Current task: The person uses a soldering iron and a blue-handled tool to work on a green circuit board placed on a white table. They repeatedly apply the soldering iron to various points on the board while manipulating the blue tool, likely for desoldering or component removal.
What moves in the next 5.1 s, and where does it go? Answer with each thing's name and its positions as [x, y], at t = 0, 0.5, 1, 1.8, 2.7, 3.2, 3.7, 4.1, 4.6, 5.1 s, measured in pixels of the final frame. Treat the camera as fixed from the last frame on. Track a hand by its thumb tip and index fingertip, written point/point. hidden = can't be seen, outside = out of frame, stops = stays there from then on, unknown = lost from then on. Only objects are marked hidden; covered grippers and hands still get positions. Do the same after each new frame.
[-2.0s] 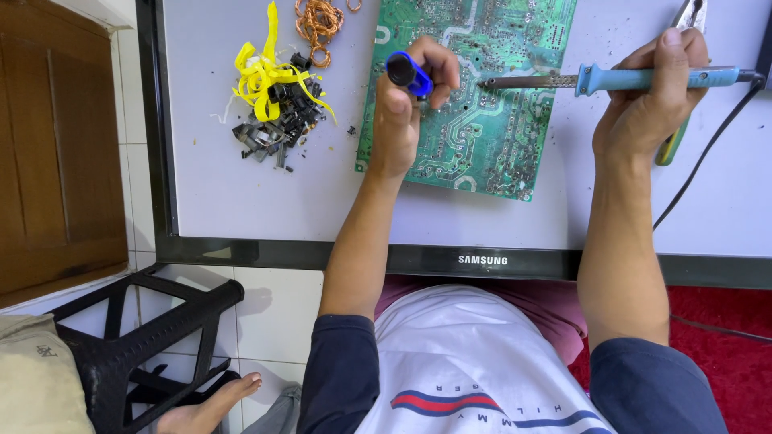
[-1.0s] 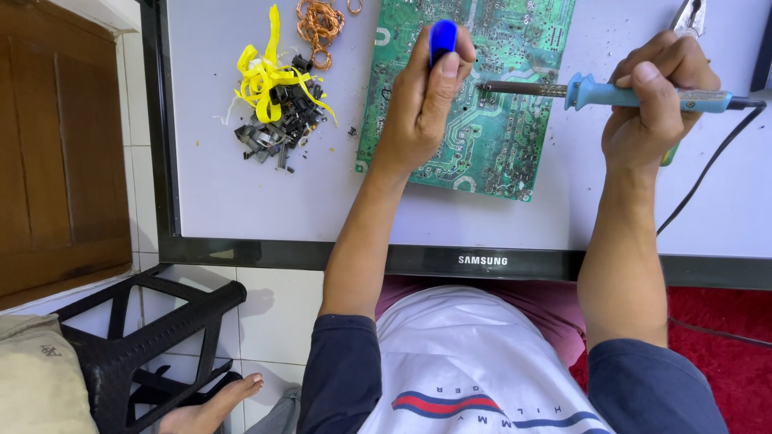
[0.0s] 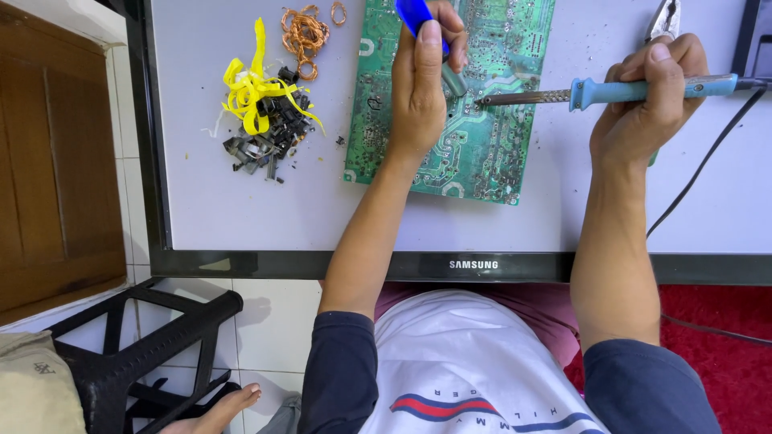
light blue soldering iron: [608, 92] [612, 89] [609, 76] [576, 82] [578, 90] [577, 90] [598, 88] [591, 81] [581, 55] [575, 60]
blue desoldering pump: [429, 39] [438, 42] [402, 59] [421, 30] [388, 46] [400, 50] [411, 50] [423, 46] [387, 55] [395, 51]
left hand: [433, 31]/[462, 32] [474, 48]/[473, 35] [392, 70]/[434, 86] [430, 42]/[445, 12] [413, 44]/[413, 36] [434, 49]/[424, 32] [444, 51]/[435, 33] [454, 53]/[453, 41] [376, 60]/[417, 70] [396, 54]/[425, 59]
right hand: [658, 49]/[649, 81] [670, 42]/[653, 77] [680, 30]/[643, 72] [621, 43]/[610, 71] [607, 71]/[603, 85] [603, 75]/[603, 85] [635, 54]/[626, 76] [641, 30]/[620, 68] [606, 43]/[612, 40] [604, 39]/[622, 39]

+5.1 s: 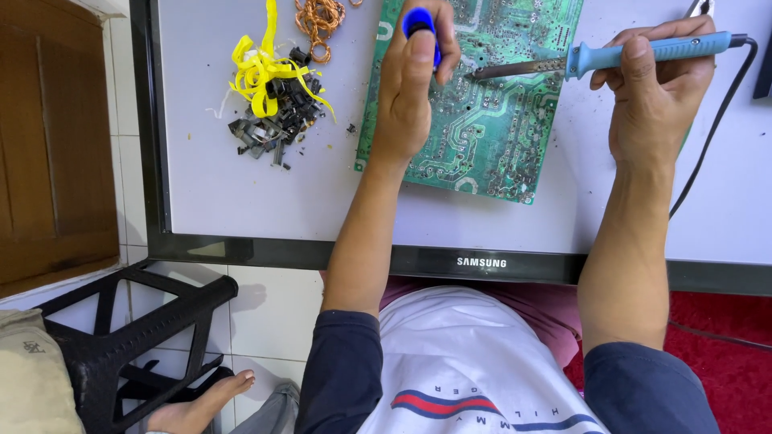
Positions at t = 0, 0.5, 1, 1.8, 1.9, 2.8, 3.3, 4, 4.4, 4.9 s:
light blue soldering iron: [602, 58] [603, 59] [602, 63] [626, 61] [625, 60] [607, 60] [608, 60] [606, 61] [607, 58] [607, 65]
blue desoldering pump: [425, 37] [424, 23] [425, 25] [461, 33] [456, 35] [435, 30] [429, 22] [405, 24] stops
left hand: [428, 40]/[454, 47] [430, 24]/[453, 18] [439, 26]/[460, 22] [491, 34]/[493, 27] [487, 39]/[485, 25] [447, 38]/[467, 59] [444, 26]/[467, 27] [417, 22]/[442, 28] stops
right hand: [636, 36]/[652, 38] [636, 33]/[653, 41] [642, 34]/[659, 48] [670, 36]/[681, 47] [670, 34]/[679, 46] [642, 38]/[664, 44] [646, 41]/[664, 43] [640, 44]/[662, 43] [643, 36]/[667, 45] [645, 43]/[669, 44]

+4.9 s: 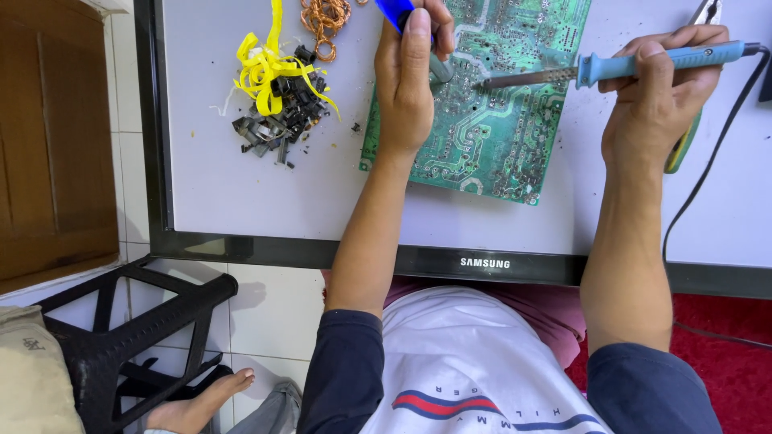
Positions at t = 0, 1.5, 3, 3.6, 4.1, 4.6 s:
light blue soldering iron: [613, 68] [611, 63] [606, 67] [627, 74] [604, 67] [603, 68]
blue desoldering pump: [408, 24] [410, 24] [433, 25] [451, 23] [403, 24] [436, 46]
left hand: [420, 23]/[449, 24] [420, 19]/[451, 24] [439, 19]/[468, 28] [480, 29]/[489, 15] [438, 18]/[435, 13] [442, 43]/[466, 79]
right hand: [651, 46]/[674, 47] [649, 38]/[676, 47] [649, 39]/[656, 62] [665, 51]/[684, 60] [646, 43]/[657, 54] [647, 44]/[660, 55]

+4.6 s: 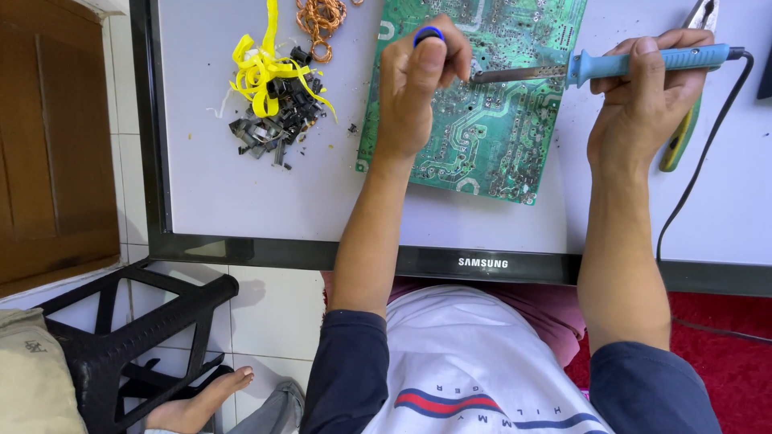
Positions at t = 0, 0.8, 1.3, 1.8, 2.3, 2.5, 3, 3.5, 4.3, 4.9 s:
light blue soldering iron: [602, 66] [600, 68] [599, 79] [601, 65] [599, 70] [620, 81] [627, 72] [612, 68] [608, 71] [607, 73]
blue desoldering pump: [432, 47] [415, 20] [415, 21] [401, 23] [413, 28] [426, 27] [432, 33] [396, 30] [398, 28] [404, 38]
left hand: [438, 44]/[463, 79] [425, 21]/[458, 16] [425, 24]/[458, 16] [411, 20]/[436, 42] [417, 26]/[453, 17] [433, 28]/[465, 19] [464, 36]/[467, 16] [429, 21]/[437, 21] [433, 25]/[431, 22] [401, 47]/[442, 43]
right hand: [646, 41]/[660, 52] [627, 58]/[658, 50] [628, 79]/[660, 60] [645, 33]/[664, 52] [646, 50]/[669, 58] [664, 52]/[686, 53] [679, 46]/[691, 54] [668, 33]/[675, 51] [666, 35]/[671, 53] [647, 41]/[671, 50]

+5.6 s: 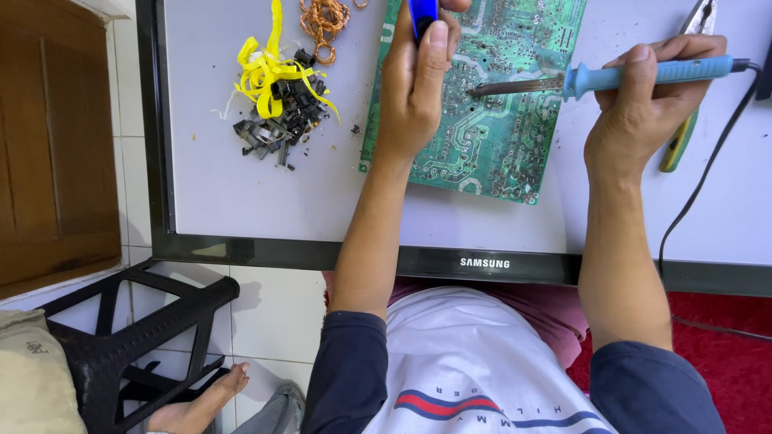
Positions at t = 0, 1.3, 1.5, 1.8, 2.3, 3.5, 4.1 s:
light blue soldering iron: [600, 80] [628, 79] [629, 78] [613, 75] [604, 77] [603, 77] [615, 82]
blue desoldering pump: [426, 29] [447, 41] [454, 42] [438, 42] [398, 30] [413, 33] [415, 54]
left hand: [439, 31]/[463, 7] [456, 45]/[486, 28] [492, 50]/[486, 19] [473, 43]/[469, 17] [428, 27]/[424, 11] [453, 36]/[441, 29] [414, 51]/[449, 78]
right hand: [644, 43]/[664, 61] [693, 40]/[695, 56] [694, 39]/[696, 55] [675, 41]/[675, 53] [653, 45]/[663, 52] [639, 48]/[670, 49] [666, 44]/[684, 57]

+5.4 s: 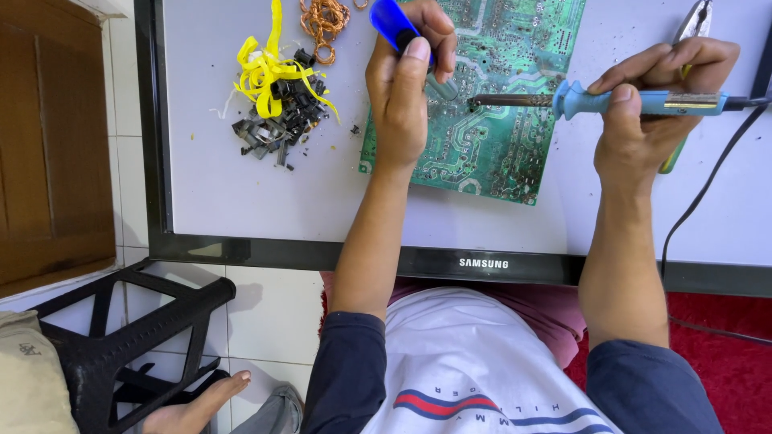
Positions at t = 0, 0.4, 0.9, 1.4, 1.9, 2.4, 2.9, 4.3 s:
light blue soldering iron: [601, 101] [596, 108] [599, 102] [605, 101] [602, 93] [589, 87] [586, 88] [588, 81]
blue desoldering pump: [408, 41] [415, 40] [426, 44] [447, 42] [423, 38] [396, 51] [418, 23] [391, 27]
left hand: [423, 45]/[445, 36] [428, 45]/[454, 36] [442, 46]/[463, 39] [461, 50]/[484, 38] [459, 37]/[456, 20] [386, 53]/[423, 83] [428, 28]/[457, 20] [401, 30]/[433, 22]
right hand: [624, 79]/[661, 71] [618, 86]/[656, 74] [626, 80]/[662, 70] [647, 67]/[678, 64] [650, 55]/[675, 58] [641, 49]/[652, 55] [645, 50]/[644, 71] [630, 43]/[654, 46]

